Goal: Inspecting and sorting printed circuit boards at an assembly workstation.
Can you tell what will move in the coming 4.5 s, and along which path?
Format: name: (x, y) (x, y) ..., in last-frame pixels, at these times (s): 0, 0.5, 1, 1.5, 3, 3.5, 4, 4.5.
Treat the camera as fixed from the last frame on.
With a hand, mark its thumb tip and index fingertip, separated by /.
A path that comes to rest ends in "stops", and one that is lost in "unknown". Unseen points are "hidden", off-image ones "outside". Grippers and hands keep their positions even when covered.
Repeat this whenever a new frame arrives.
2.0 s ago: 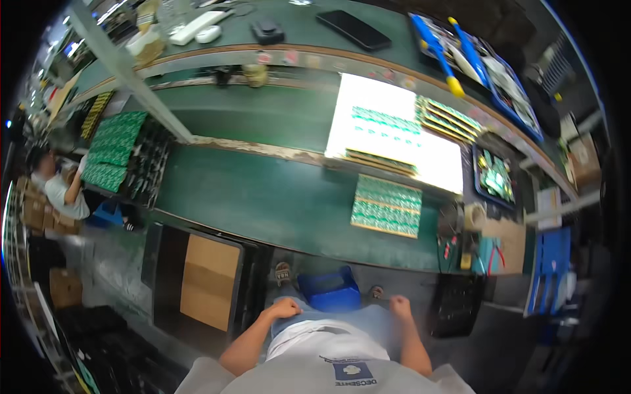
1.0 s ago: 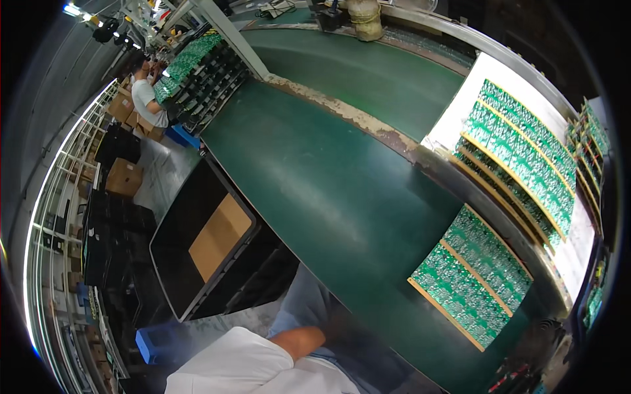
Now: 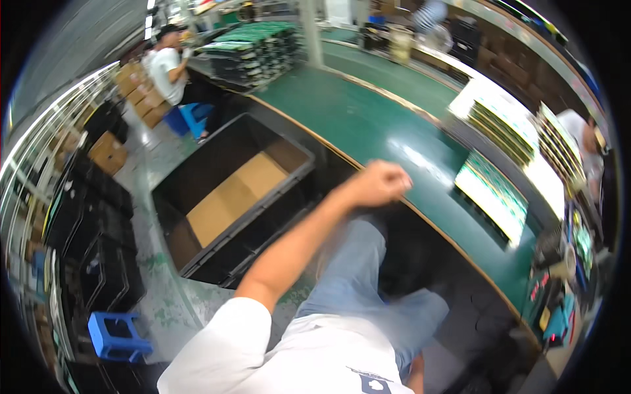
left hand: (403, 186)/(404, 187) (385, 132)/(379, 135) (389, 138)/(379, 139) (377, 118)/(374, 107) (410, 181)/(414, 173) (456, 193)/(461, 170) (475, 98)/(471, 87) (480, 112)/(475, 100)
right hand: (407, 333)/(410, 329) (463, 336)/(463, 332) (523, 238)/(524, 234) (521, 245)/(522, 241) (534, 197)/(530, 210) (528, 196)/(524, 207) (546, 157)/(544, 153) (541, 160)/(546, 149)

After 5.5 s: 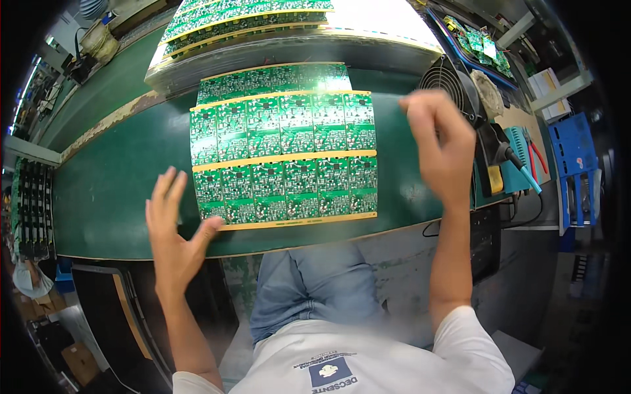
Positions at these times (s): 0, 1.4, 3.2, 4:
left hand: (213, 212)/(184, 170) (180, 65)/(197, 100) (172, 65)/(202, 90) unknown
right hand: (409, 119)/(401, 109) (370, 38)/(361, 91) (368, 38)/(350, 87) (366, 39)/(354, 79)

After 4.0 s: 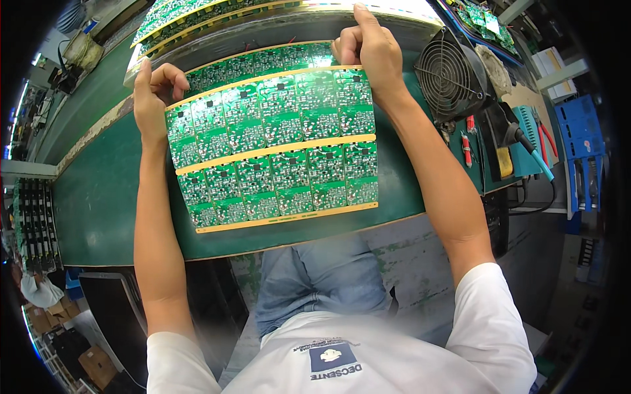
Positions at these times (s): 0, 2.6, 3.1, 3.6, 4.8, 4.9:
right hand: (356, 14)/(345, 57) (364, 11)/(358, 63) stops

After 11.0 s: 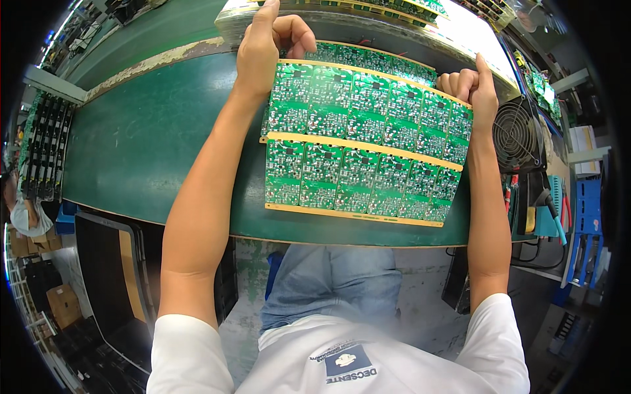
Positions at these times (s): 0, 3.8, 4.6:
left hand: (275, 3)/(313, 50) outside/(315, 51) (291, 8)/(308, 50)

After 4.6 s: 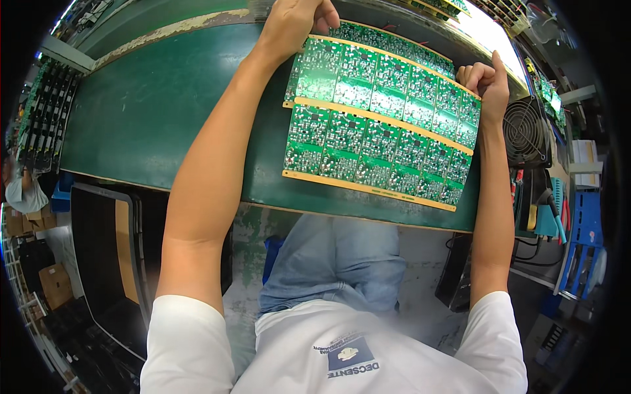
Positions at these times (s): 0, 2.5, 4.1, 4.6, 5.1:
left hand: outside/(335, 27) outside/(336, 34) (326, 1)/(333, 35) unknown
right hand: (489, 56)/(478, 93) (485, 56)/(472, 85) (483, 56)/(467, 84) unknown

